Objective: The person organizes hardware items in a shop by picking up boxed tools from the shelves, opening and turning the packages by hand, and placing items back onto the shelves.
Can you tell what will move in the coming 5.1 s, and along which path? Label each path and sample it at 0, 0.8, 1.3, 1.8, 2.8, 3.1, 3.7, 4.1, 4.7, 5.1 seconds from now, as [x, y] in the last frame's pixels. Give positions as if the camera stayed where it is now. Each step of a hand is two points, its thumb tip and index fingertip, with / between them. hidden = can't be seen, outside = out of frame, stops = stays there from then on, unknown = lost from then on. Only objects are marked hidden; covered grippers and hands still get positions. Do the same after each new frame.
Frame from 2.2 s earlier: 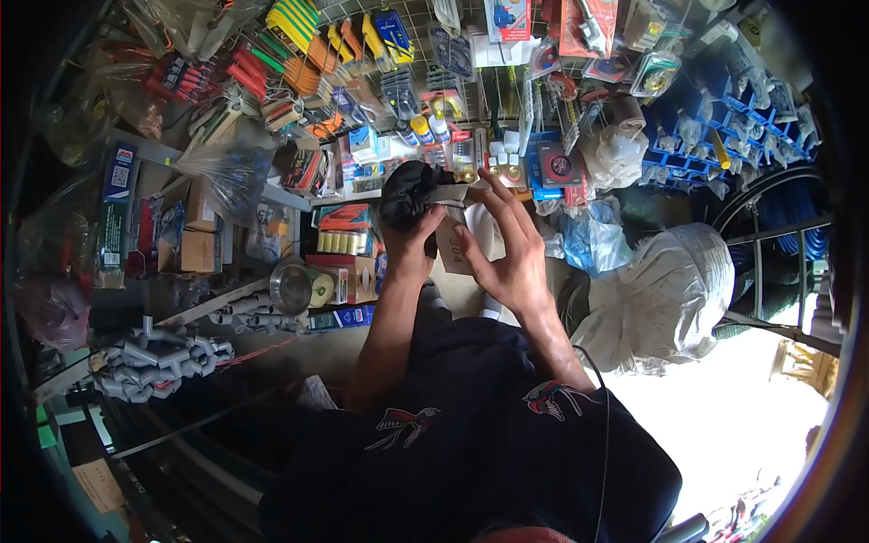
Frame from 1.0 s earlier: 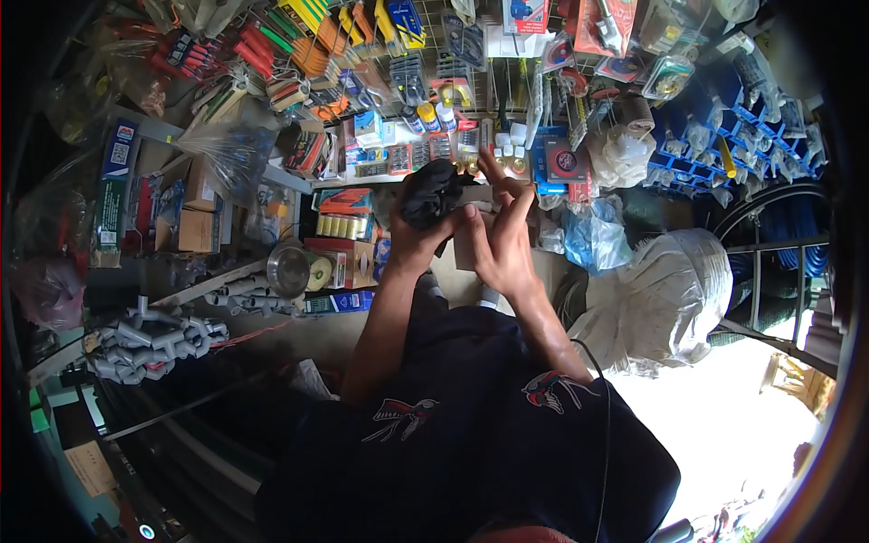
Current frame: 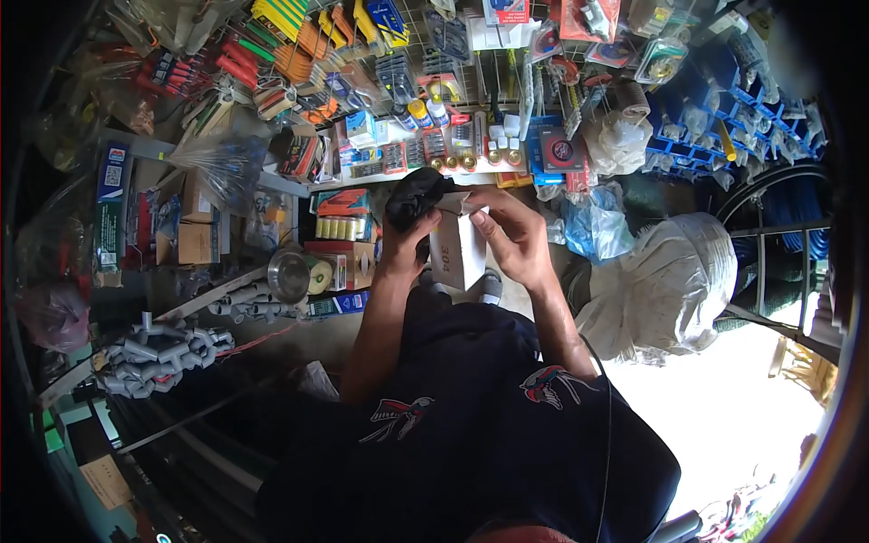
black cloth: [414, 198] [426, 221] [403, 212] [411, 214] [410, 223] [408, 223] [406, 224] [435, 225] [445, 215] [449, 223]
small white 304 box with loose flap: [458, 244] [475, 241] [457, 241] [460, 251] [461, 264] [456, 268] [449, 266] [467, 269] [474, 276] [475, 287]
left hand: [437, 214]/[430, 177] [453, 249]/[444, 198] [434, 242]/[421, 196] [428, 236]/[416, 192] [423, 246]/[423, 211] [427, 248]/[424, 212] [424, 247]/[416, 211] [461, 233]/[452, 207] [464, 230]/[462, 212] [465, 248]/[469, 219]
right hand: [474, 220]/[471, 205] [509, 229]/[496, 230] [511, 230]/[491, 214] [494, 231]/[481, 230] [485, 241]/[477, 236] [480, 249]/[486, 232] [489, 263]/[500, 232] [482, 250]/[483, 228] [468, 268]/[477, 234] [469, 280]/[482, 235]

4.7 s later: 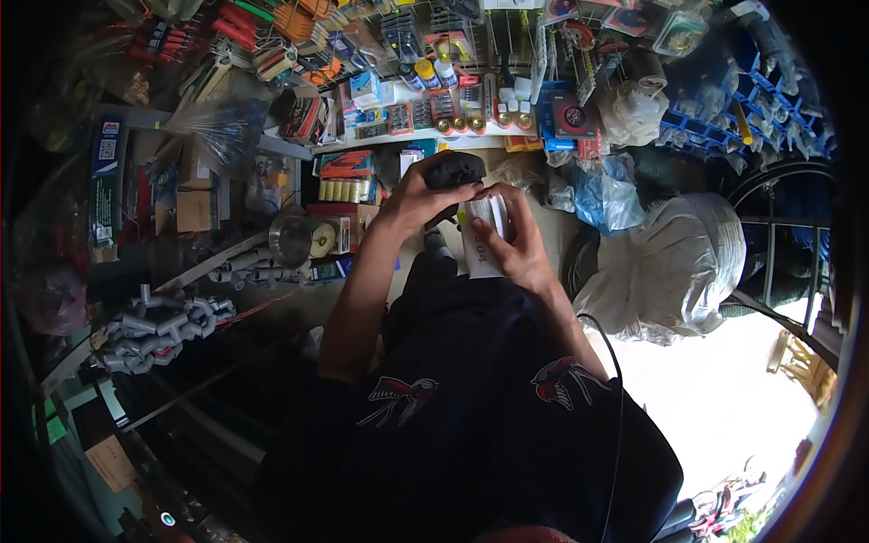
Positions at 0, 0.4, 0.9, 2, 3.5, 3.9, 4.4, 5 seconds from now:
black cloth: [454, 171] [458, 178] [458, 201] [432, 142] [388, 183] [376, 186] [374, 213] [383, 180]
small white 304 box with loose flap: [485, 236] [486, 248] [491, 261] [477, 231] [396, 161] [403, 164] [408, 166] [394, 154]
left hand: [474, 187]/[472, 168] [476, 205]/[480, 175] [463, 223]/[477, 195] [424, 148]/[447, 136] [394, 177]/[390, 179] [370, 180]/[369, 185] [363, 208]/[366, 214] [384, 172]/[384, 177]
right hand: [478, 228]/[488, 191] [479, 240]/[494, 192] [484, 245]/[503, 199] [485, 193]/[482, 169] [401, 156]/[410, 147] [406, 159]/[421, 155] [413, 151]/[422, 154] [393, 161]/[415, 136]

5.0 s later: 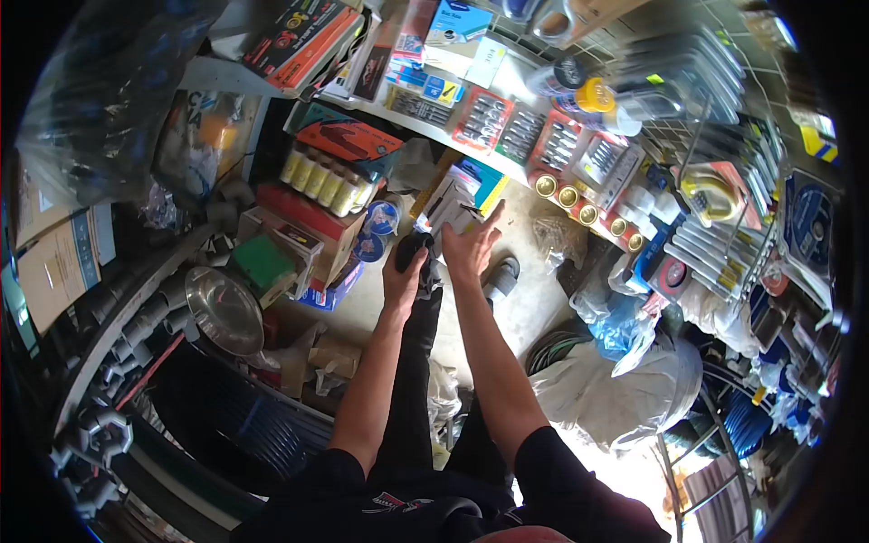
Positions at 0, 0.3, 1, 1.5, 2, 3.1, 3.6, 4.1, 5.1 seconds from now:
black cloth: [415, 255] [417, 277] [393, 289] [428, 282] [406, 297] [527, 225] [576, 380] [554, 384] [428, 351]
small white 304 box with loose flap: [459, 220] [451, 214] [512, 258] [491, 225] [494, 232] stops
small white 304 box with yellow sticker: [486, 61] [486, 61] [486, 61] [486, 61] [486, 61] hidden [621, 346] [604, 368] [525, 278]
left hand: [426, 248]/[418, 241] [420, 274]/[414, 264] [394, 282]/[388, 274] [426, 277]/[420, 269] [403, 293]/[400, 285] [547, 307]/[557, 266] [577, 386]/[576, 351] [572, 393]/[565, 362] [436, 358]/[433, 353]
right hand: [449, 227]/[509, 203] [446, 215]/[490, 191] [509, 256]/[533, 243] [481, 227]/[507, 211] [492, 77]/[512, 79] [570, 267]/[534, 226] [630, 362]/[624, 312] [610, 402]/[638, 332] [527, 268]/[546, 267]

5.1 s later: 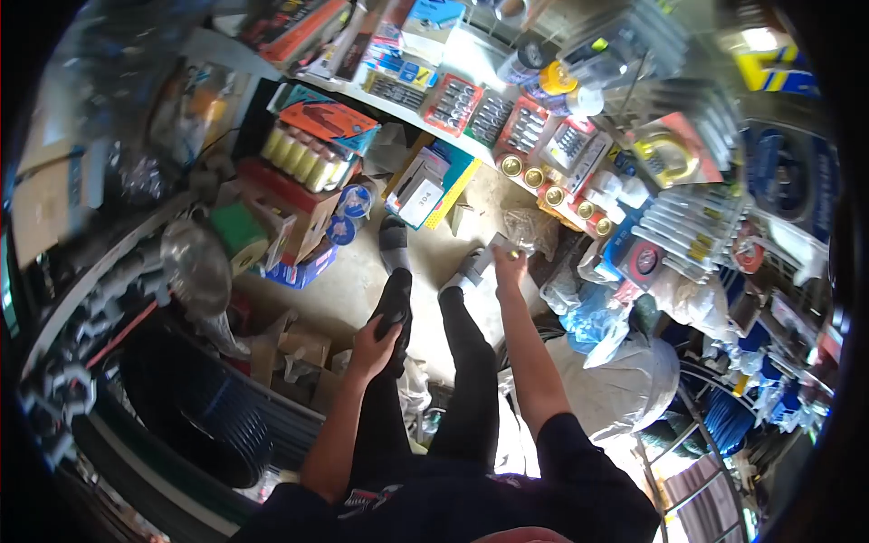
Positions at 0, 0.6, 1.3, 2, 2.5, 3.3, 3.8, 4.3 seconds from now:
black cloth: [391, 319] [403, 295] [480, 290] [564, 284] hidden hidden hidden hidden
small white 304 box with yellow sticker: [492, 258] [467, 219] stops
small white 304 box: [420, 201] [420, 201] [420, 201] [420, 201] [423, 202] [466, 93] [469, 56] [459, 54]
left hand: [398, 326]/[396, 322] [405, 300]/[402, 299] [475, 288]/[473, 287] [446, 296]/[442, 287] [446, 223]/[429, 192] [457, 113]/[447, 93] [423, 200]/[421, 188] [426, 205]/[411, 178]
right hand: [493, 246]/[513, 247] [455, 219]/[484, 221] [483, 296]/[472, 284] [581, 290]/[575, 290] [488, 248]/[491, 240] [469, 105]/[481, 97] [473, 73]/[483, 62] [434, 209]/[438, 203]

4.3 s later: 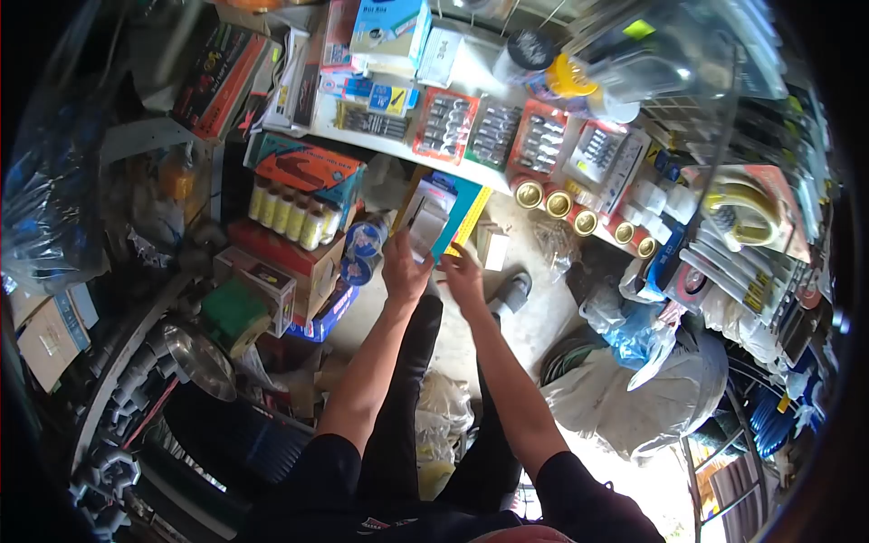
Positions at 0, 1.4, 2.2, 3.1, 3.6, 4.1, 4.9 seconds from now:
small white 304 box with loose flap: [493, 248] [493, 248] [493, 247] [487, 267] [500, 291] [504, 302] [499, 302]
small white 304 box with yellow sticker: [494, 246] [494, 246] [489, 241] [481, 261] [491, 280] [486, 290] [475, 296]
small white 304 box: [426, 229] [440, 57] stops
left hand: [432, 254]/[409, 226] [430, 90]/[404, 88] [495, 239]/[485, 229] [475, 263]/[482, 257] [504, 299]/[499, 279] [499, 310]/[477, 278] [484, 308]/[466, 283]
right hand: [442, 256]/[448, 244] [454, 78]/[464, 62] [504, 231]/[496, 235] [483, 274]/[498, 250] [513, 273]/[507, 268] [515, 285]/[507, 277] [503, 291]/[496, 279]

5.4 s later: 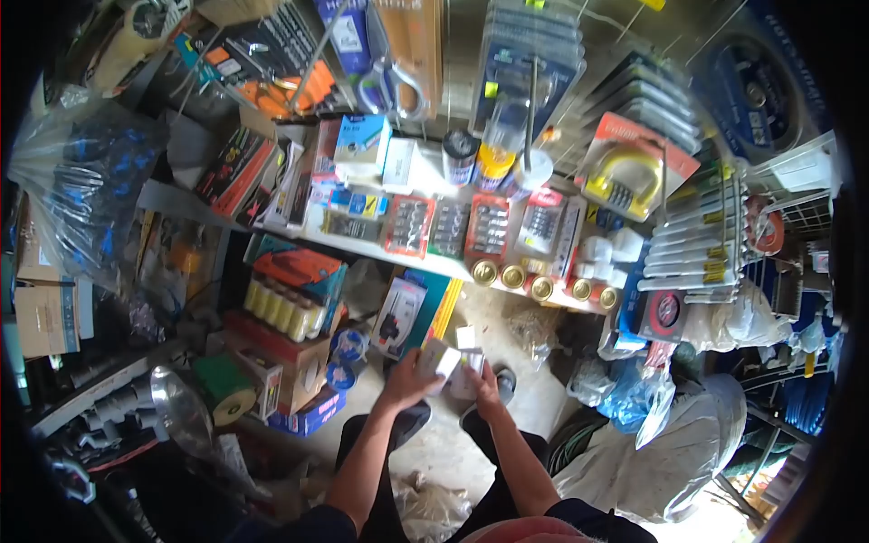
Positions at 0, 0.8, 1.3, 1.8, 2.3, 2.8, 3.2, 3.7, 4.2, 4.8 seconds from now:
small white 304 box with loose flap: [467, 375] [483, 429] [472, 412] [466, 358] [428, 186] [411, 158] [405, 156] [403, 155] [394, 159] [394, 159]
small white 304 box with yellow sticker: [437, 362] [400, 145] [395, 145] [399, 167] stops
small white cardboard box: [466, 337] [466, 337] [466, 337] [466, 337] [466, 337] [466, 337] [466, 337] [466, 337] [462, 335] [458, 295]
left hand: [442, 376]/[427, 358] [413, 169]/[414, 135] [414, 156]/[402, 132] [442, 358]/[479, 300] [423, 213]/[438, 157] [431, 202]/[434, 147] [427, 196]/[433, 149] [420, 189]/[430, 143] [433, 342]/[442, 326] [455, 331]/[443, 294]
right hand: [468, 370]/[467, 359] [479, 426]/[479, 417] [470, 410]/[469, 400] [471, 357]/[467, 341] [441, 251]/[450, 237] [451, 371]/[450, 358] [437, 361]/[437, 344] [457, 358]/[472, 353] [456, 343]/[471, 337] [451, 321]/[475, 301]

